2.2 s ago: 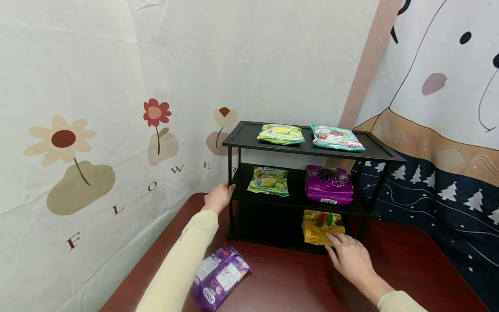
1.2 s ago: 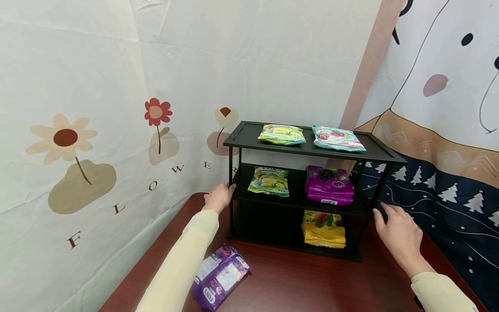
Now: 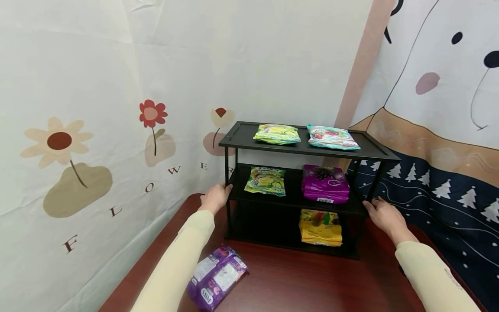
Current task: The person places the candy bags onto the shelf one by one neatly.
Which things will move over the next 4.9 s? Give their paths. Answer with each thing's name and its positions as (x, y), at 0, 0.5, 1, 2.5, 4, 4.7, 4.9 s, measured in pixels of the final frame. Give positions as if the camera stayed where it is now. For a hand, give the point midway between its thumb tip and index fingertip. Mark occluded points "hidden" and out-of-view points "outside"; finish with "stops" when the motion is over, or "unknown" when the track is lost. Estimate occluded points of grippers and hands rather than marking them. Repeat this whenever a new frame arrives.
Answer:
purple Fox's berries candy bag: (217, 277) (217, 277) (217, 277) (220, 275) (243, 244) (250, 234) (250, 239)
left hand: (223, 186) (221, 184) (209, 200) (211, 256) (240, 231) (236, 232) (234, 238)

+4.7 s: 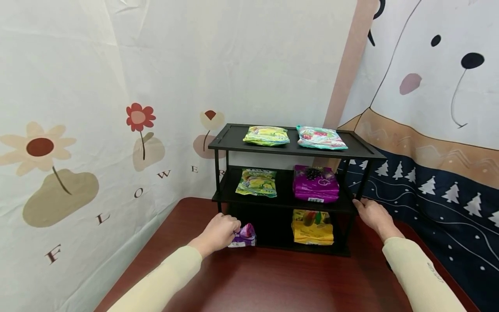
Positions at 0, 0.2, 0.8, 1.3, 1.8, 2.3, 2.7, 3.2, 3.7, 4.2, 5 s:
purple Fox's berries candy bag: (241, 237) (241, 242) (227, 266) (229, 265) (234, 268) (236, 273) (237, 271) stops
left hand: (228, 235) (226, 241) (222, 256) (220, 255) (224, 259) (229, 264) (235, 265) (235, 265) (228, 251) (215, 258) (220, 261)

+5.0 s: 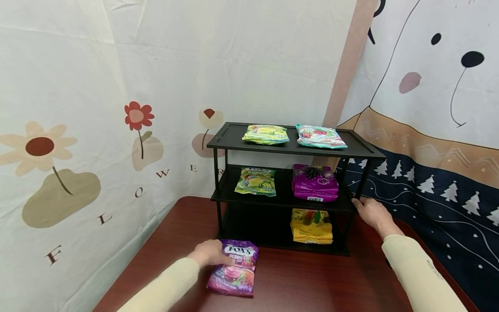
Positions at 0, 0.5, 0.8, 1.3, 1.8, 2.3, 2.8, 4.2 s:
purple Fox's berries candy bag: (234, 268) (236, 269) (236, 269) (239, 268) (244, 254) (253, 237) stops
left hand: (220, 260) (221, 260) (220, 260) (221, 254) (228, 242) (235, 230) (232, 231) (247, 267)

